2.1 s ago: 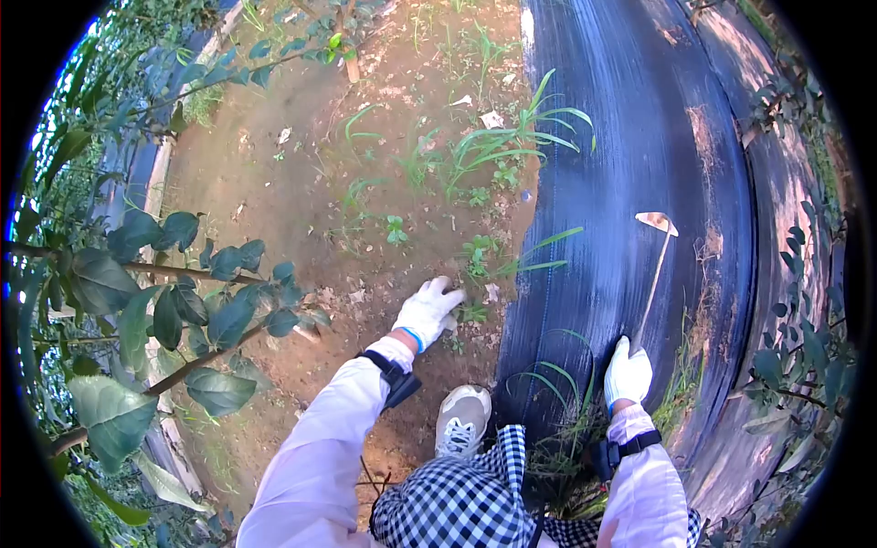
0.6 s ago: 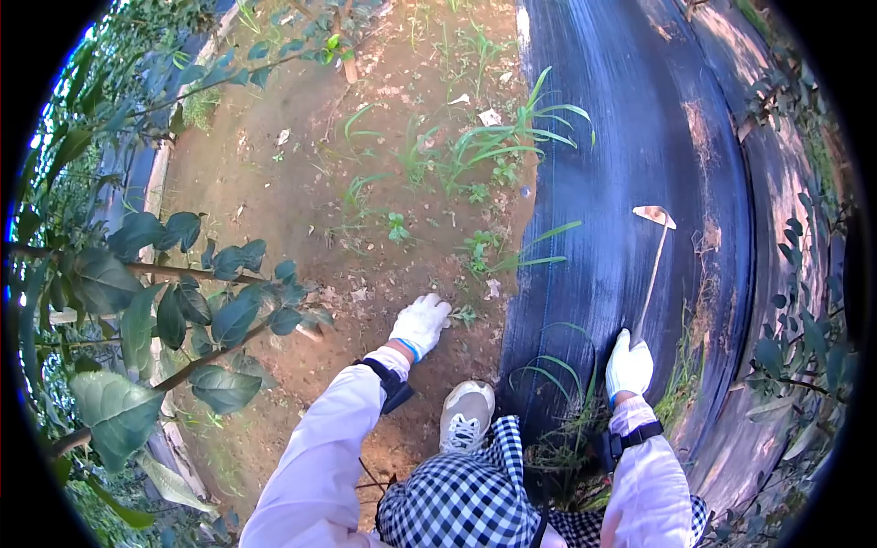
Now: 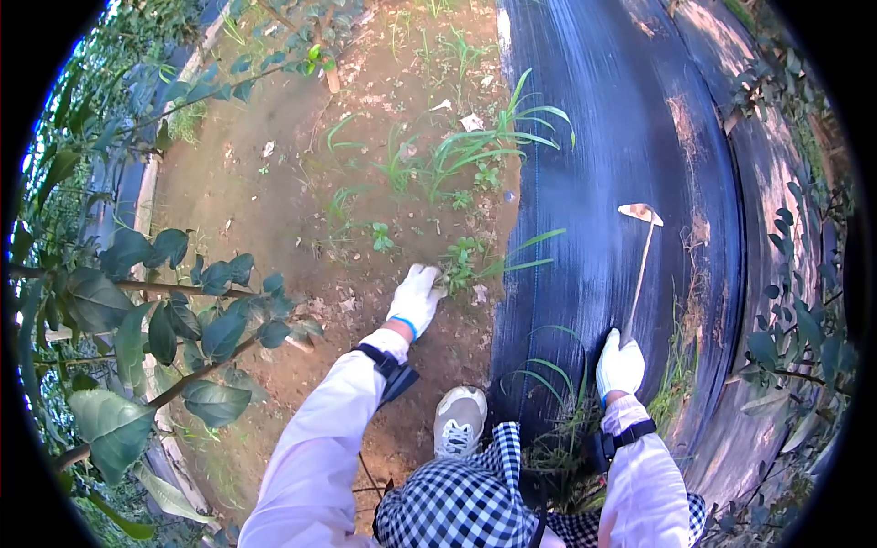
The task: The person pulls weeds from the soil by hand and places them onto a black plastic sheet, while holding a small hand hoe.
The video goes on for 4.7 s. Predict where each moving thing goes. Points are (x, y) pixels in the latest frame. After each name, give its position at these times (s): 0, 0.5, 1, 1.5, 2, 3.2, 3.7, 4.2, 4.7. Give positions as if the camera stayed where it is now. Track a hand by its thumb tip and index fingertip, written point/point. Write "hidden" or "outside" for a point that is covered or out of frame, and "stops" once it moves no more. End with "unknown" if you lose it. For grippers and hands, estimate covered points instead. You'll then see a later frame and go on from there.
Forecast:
small hand hoe: (643, 264) (643, 264) (643, 264) (696, 257) (646, 258) (638, 257) stops
bunch of small leafy weeds: (459, 271) (463, 262) (441, 230) (524, 212) (686, 273) stops
bunch of grass and leafy weeds: (343, 204) (343, 204) (343, 204) (343, 204) (343, 204) (343, 204) (334, 213) (315, 233) (399, 251)
left hand: (445, 296)/(437, 274) (445, 267)/(440, 255) (449, 250)/(448, 238) (531, 251)/(527, 235) (461, 294)/(461, 266) (333, 252)/(327, 252) (339, 232)/(329, 226) (361, 242)/(351, 235) (389, 257)/(387, 239)
right hand: (615, 331)/(616, 346) (616, 330)/(616, 346) (615, 331)/(615, 347) (640, 320)/(633, 336) (621, 320)/(619, 336) (612, 327)/(613, 341) stops

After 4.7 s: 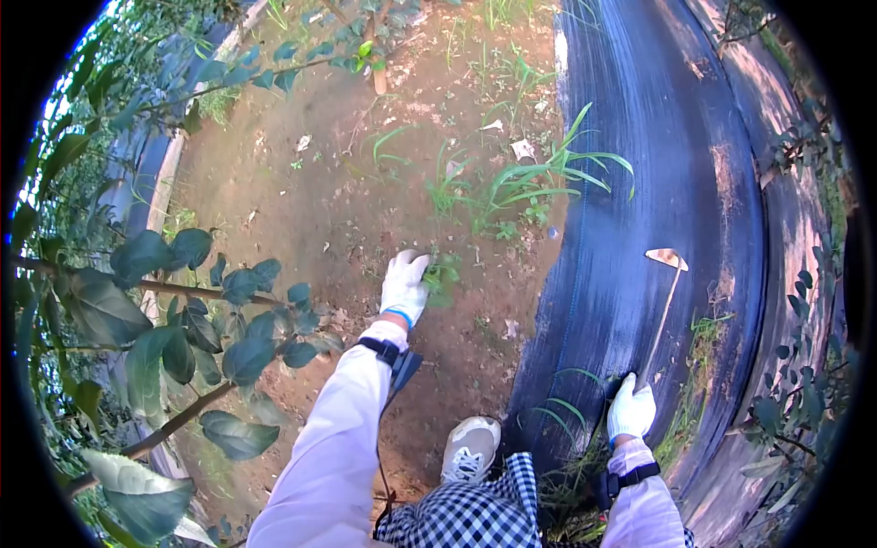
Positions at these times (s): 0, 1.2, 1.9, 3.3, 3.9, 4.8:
bunch of grass and leafy weeds: (438, 278) (412, 184) (498, 212) (509, 181) (534, 226) (711, 256)
left hand: (422, 279)/(423, 259) (424, 208)/(418, 197) (465, 212)/(466, 193) (487, 211)/(489, 196) (512, 251)/(515, 230) (629, 265)/(628, 235)

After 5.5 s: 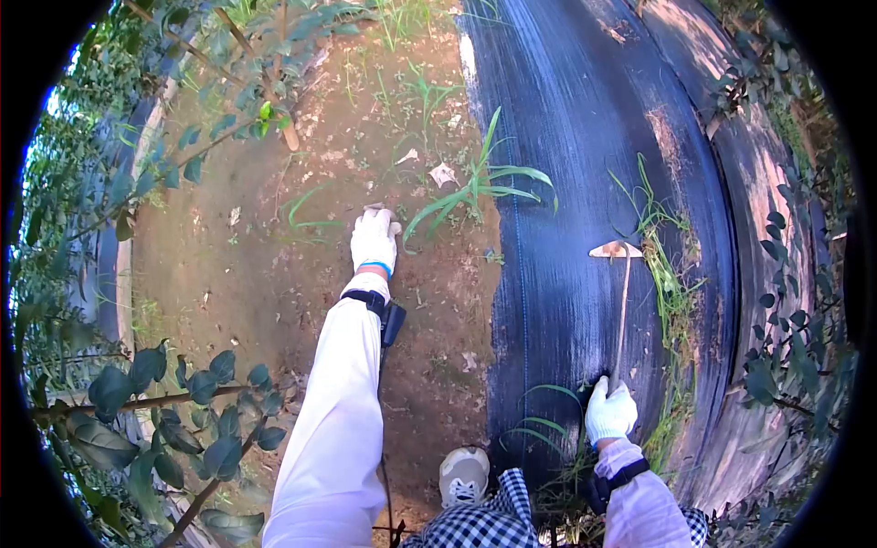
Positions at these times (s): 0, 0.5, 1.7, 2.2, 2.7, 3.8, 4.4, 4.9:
small hand hoe: (623, 304) (622, 306) (620, 307) (619, 306) (616, 309) (609, 305) (725, 279) (630, 302)
tall long-bladed grass weed: (478, 186) (478, 186) (478, 186) (477, 186) (495, 163) (440, 150) (632, 235) (676, 317)
left hand: (393, 225)/(390, 213) (401, 214)/(396, 206) (445, 215)/(441, 199) (484, 228)/(474, 214) (465, 183)/(467, 177) (473, 181)/(474, 196) (628, 285)/(612, 232) (326, 254)/(302, 253)
right hand: (606, 377)/(611, 389) (605, 379)/(610, 391) (603, 380)/(608, 392) (602, 381)/(608, 394) (602, 379)/(608, 394) (603, 381)/(607, 395) (664, 370)/(661, 376) (612, 371)/(618, 385)

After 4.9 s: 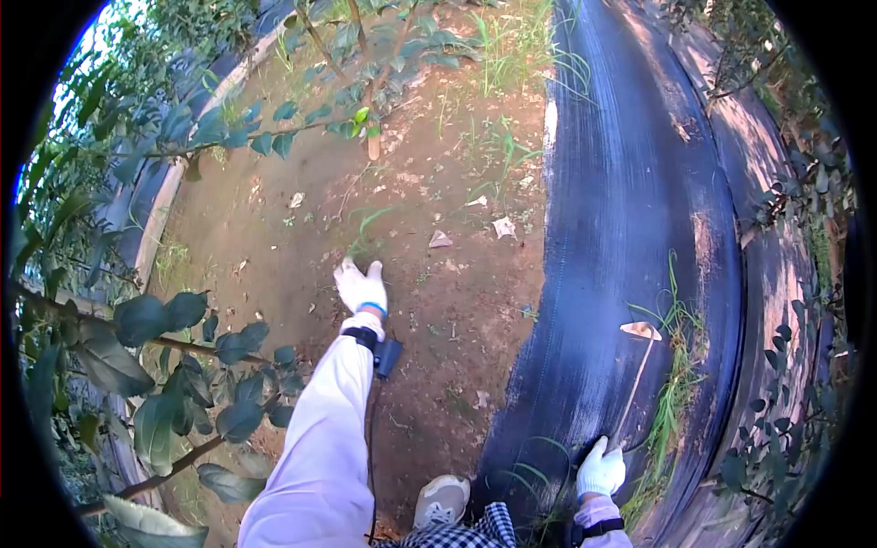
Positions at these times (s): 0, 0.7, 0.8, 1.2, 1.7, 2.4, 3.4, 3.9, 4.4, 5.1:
small hand hoe: (636, 381) (637, 379) (637, 380) (637, 378) (636, 379) (632, 378) (742, 377) (742, 368) (781, 304) (681, 167)
thin grass sprig: (364, 229) (350, 222) (318, 223) (367, 203) (391, 219) (413, 289) (646, 404) hidden hidden hidden
left hand: (380, 266)/(358, 257) (348, 239)/(342, 236) (344, 238)/(337, 235) (368, 228)/(360, 220) (385, 245)/(375, 238) (397, 311)/(389, 303) (517, 362)/(511, 329) (466, 290)/(457, 280) (464, 291)/(456, 280) (523, 152)/(503, 147)
right hand: (606, 438)/(607, 452) (606, 439)/(610, 451) (606, 439)/(610, 451) (605, 439)/(609, 452) (604, 441)/(610, 452) (605, 439)/(611, 450) (704, 453)/(704, 458) (725, 444)/(730, 453) (774, 385)/(770, 404) (680, 205)/(681, 229)

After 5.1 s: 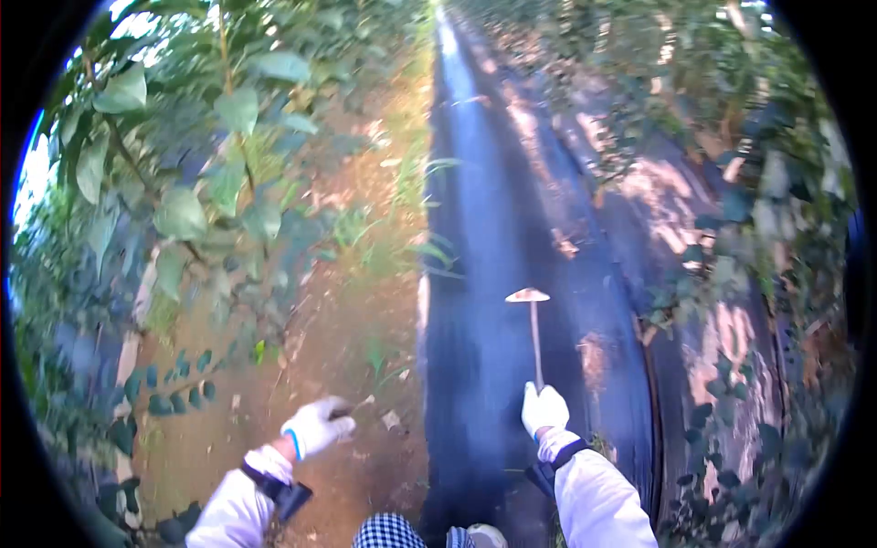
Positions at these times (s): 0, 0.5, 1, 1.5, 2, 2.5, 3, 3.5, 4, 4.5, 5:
small hand hoe: (536, 338) (538, 335) (543, 335) (540, 337) (554, 361) (534, 352) (510, 359) stops
handful of green grass weeds: (375, 359) (375, 359) (375, 359) (375, 359) (375, 359) (375, 359) (375, 359) (374, 340) (354, 358) (393, 360) (380, 411)
left hand: (353, 425)/(347, 408) (270, 418)/(263, 407) (282, 395)/(280, 394) (314, 363)/(311, 361) (351, 362)/(350, 356) (358, 347)/(355, 337) (365, 333)/(365, 327) (369, 350)/(370, 340) (357, 370)/(357, 360) (373, 363)/(373, 351) (355, 426)/(362, 410)
right hand: (532, 383)/(541, 397) (523, 373)/(531, 393) (525, 373)/(535, 388) (523, 378)/(532, 397) (533, 398)/(539, 419) (513, 396)/(518, 416) (495, 408)/(507, 424) stops

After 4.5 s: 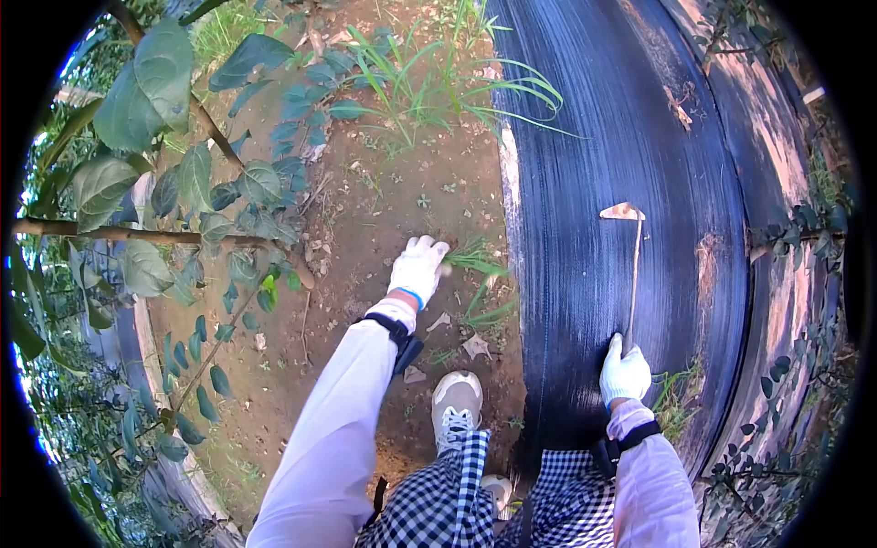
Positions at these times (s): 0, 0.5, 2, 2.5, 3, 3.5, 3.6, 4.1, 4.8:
handful of green grass weeds: (473, 262) (458, 336) (492, 302) (489, 244) (691, 227) stops
left hand: (443, 269)/(440, 249) (427, 363)/(434, 339) (481, 322)/(479, 308) (508, 278)/(504, 268) (487, 305)/(487, 278) (490, 302)/(488, 290) (487, 291)/(483, 282) (498, 287)/(496, 278) (475, 237)/(468, 229)

